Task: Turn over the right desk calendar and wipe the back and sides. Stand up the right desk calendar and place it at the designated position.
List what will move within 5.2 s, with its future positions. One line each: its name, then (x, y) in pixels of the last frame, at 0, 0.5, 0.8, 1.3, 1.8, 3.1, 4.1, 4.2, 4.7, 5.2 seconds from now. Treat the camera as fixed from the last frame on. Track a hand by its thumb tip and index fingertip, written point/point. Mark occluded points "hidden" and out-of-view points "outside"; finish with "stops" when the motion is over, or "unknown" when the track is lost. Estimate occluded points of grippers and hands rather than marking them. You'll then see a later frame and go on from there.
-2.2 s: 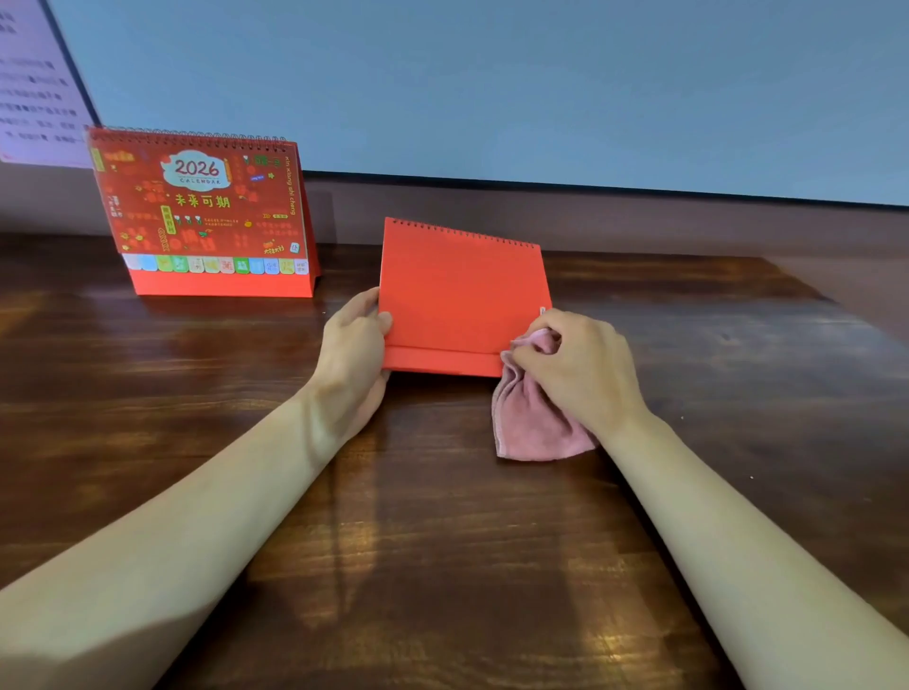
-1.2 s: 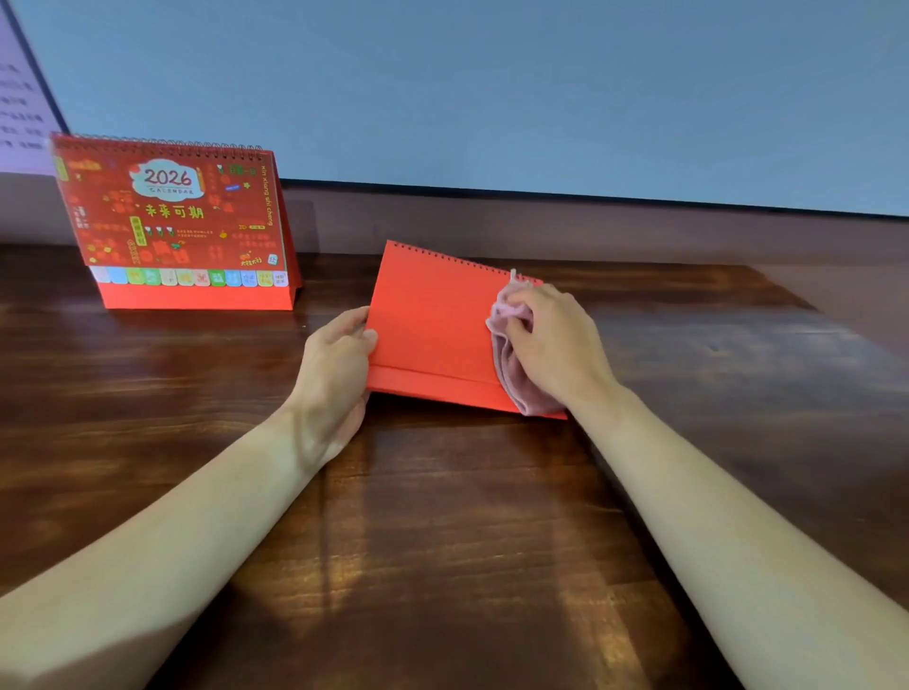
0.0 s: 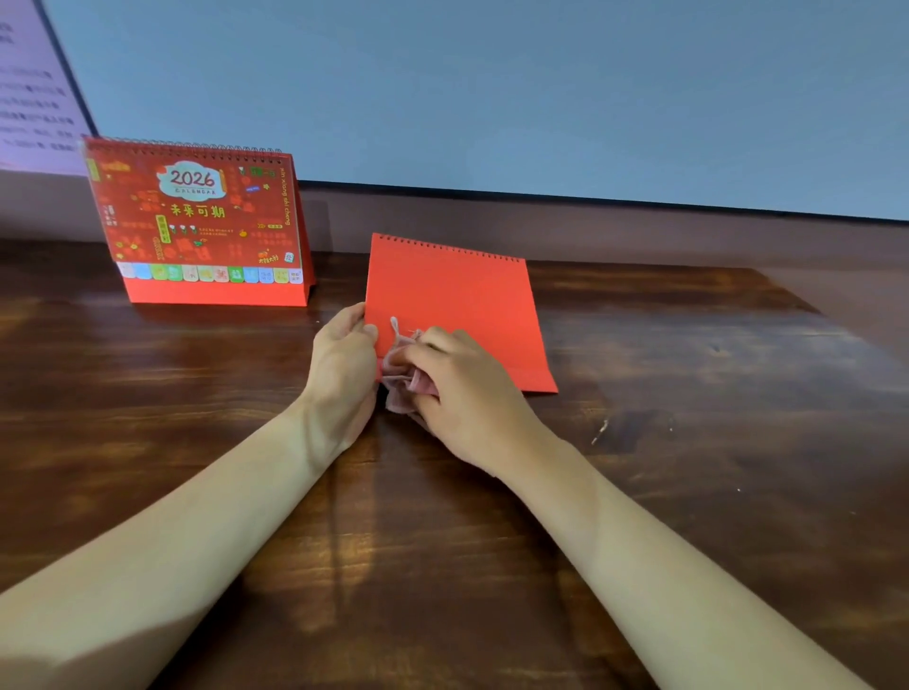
red 2026 desk calendar: (454, 312) (429, 309) (434, 282) (484, 234) (551, 207) (541, 304) (546, 317) (543, 309) (559, 316) (546, 320)
pink rag: (406, 376) (532, 411) (524, 432) stops
left hand: (368, 341)/(391, 316) (363, 339)/(382, 318) (380, 303)/(387, 275) (505, 297)/(489, 241) (558, 307)/(563, 241) (463, 268)/(448, 256) (458, 300)/(461, 320) (478, 285)/(471, 297) (509, 321)/(475, 277) (466, 314)/(448, 318)
right hand: (403, 387)/(391, 366) (542, 356)/(554, 361) (488, 327)/(509, 384) (485, 243)/(498, 228) (590, 236)/(564, 210) (606, 354)/(632, 340) (597, 340)/(639, 339) (598, 335)/(641, 337) (635, 310)/(654, 320) (602, 344)/(630, 333)

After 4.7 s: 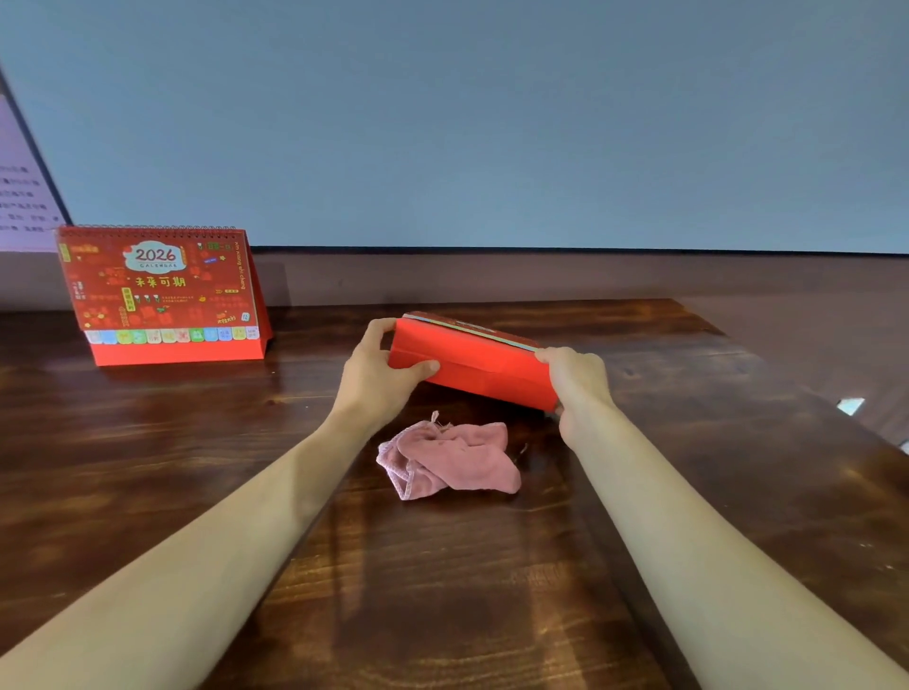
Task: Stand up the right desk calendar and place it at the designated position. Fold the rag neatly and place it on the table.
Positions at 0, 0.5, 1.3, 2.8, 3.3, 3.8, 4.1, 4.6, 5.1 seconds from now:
red 2026 desk calendar: (474, 357) (464, 361) (505, 303) (550, 286) stops
pink rag: (447, 458) (447, 458) (447, 458) (447, 458) (447, 458) (447, 458) (447, 458) (444, 448) (407, 377)
left hand: (436, 363)/(406, 326) (401, 359)/(389, 362) (448, 352)/(428, 335) (500, 330)/(484, 322) (507, 335)/(491, 327) (501, 334)/(477, 325) (497, 365)/(477, 391) (480, 397)/(461, 414) (431, 278)/(433, 295)
right hand: (541, 347)/(562, 354) (517, 378)/(542, 366) (543, 361)/(571, 323) (597, 314)/(607, 312) (595, 319)/(605, 311) (588, 333)/(608, 321) (522, 339)/(535, 329) (483, 355)/(479, 372) (443, 386)/(444, 352)

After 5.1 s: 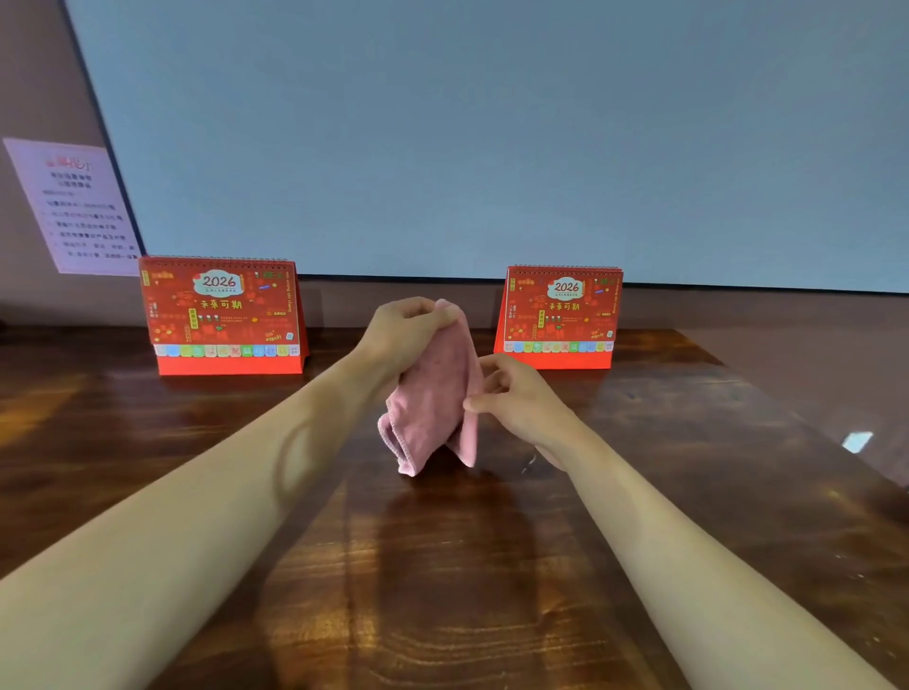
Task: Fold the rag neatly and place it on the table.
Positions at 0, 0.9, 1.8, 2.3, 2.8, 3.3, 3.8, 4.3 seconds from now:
pink rag: (433, 391) (469, 385) (457, 441) (458, 443) (489, 443) (513, 458) (508, 447) (498, 448)
left hand: (456, 308)/(457, 322) (411, 315)/(409, 296) (390, 432)/(388, 442) (398, 446)/(400, 441) (476, 395)/(480, 410) (523, 431)/(541, 428) (490, 434)/(505, 411) (476, 440)/(485, 408)
right hand: (464, 400)/(465, 371) (521, 335)/(501, 333) (505, 446)/(492, 448) (497, 451)/(480, 431) (496, 373)/(479, 404) (522, 418)/(509, 410) (538, 426)/(521, 418) (516, 419)/(517, 402)

